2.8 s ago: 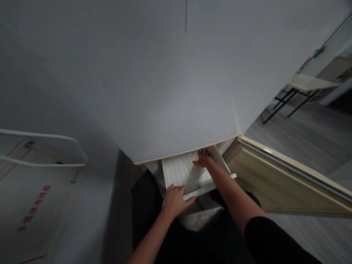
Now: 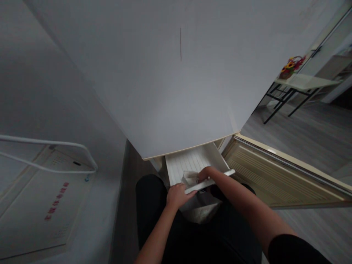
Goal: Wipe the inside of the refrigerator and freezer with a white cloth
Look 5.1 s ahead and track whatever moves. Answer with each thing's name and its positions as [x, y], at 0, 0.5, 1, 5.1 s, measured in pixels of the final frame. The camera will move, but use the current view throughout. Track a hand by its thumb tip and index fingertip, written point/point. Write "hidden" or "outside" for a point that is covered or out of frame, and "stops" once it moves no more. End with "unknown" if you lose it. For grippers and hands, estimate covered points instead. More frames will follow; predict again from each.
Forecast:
white cloth: hidden [193, 175] [165, 162] [188, 204]
left hand: [196, 191]/[186, 192] [195, 190]/[187, 192] [188, 196]/[186, 193] [190, 191]/[186, 192]

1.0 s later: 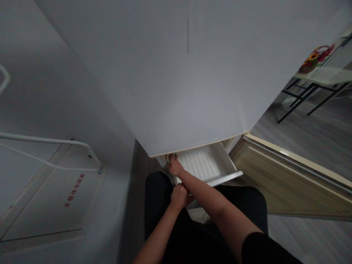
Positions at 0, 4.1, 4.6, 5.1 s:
white cloth: [171, 159] [192, 202] [228, 183] hidden
left hand: [192, 194]/[190, 191] [194, 189]/[190, 190] [194, 190]/[190, 189] [185, 190]/[190, 189]
right hand: [168, 164]/[168, 155] [195, 182]/[184, 184] [241, 171]/[231, 166] unknown

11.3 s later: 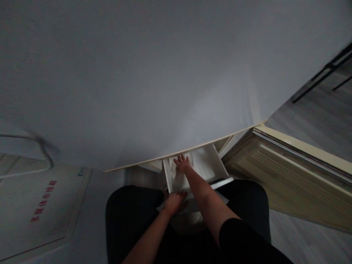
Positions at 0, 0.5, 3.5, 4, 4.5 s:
white cloth: [180, 170] [189, 161] [170, 172] [187, 176] [206, 181]
left hand: [188, 203]/[187, 198] [188, 203]/[187, 198] [186, 203]/[188, 196] [186, 197]/[187, 191] [185, 193]/[185, 188]
right hand: [177, 167]/[175, 159] [189, 168]/[193, 156] [164, 162]/[168, 161] unknown

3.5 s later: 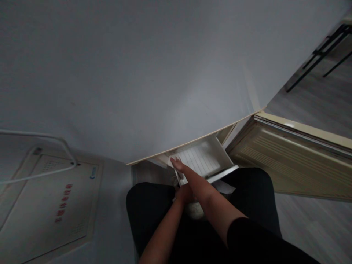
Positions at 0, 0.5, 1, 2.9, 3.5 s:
white cloth: [177, 167] [194, 169] [213, 172] [224, 154] [182, 197]
left hand: [196, 194]/[196, 188] [196, 188]/[196, 183] [194, 184]/[194, 180] [196, 183]/[195, 181] [182, 176]/[181, 174]

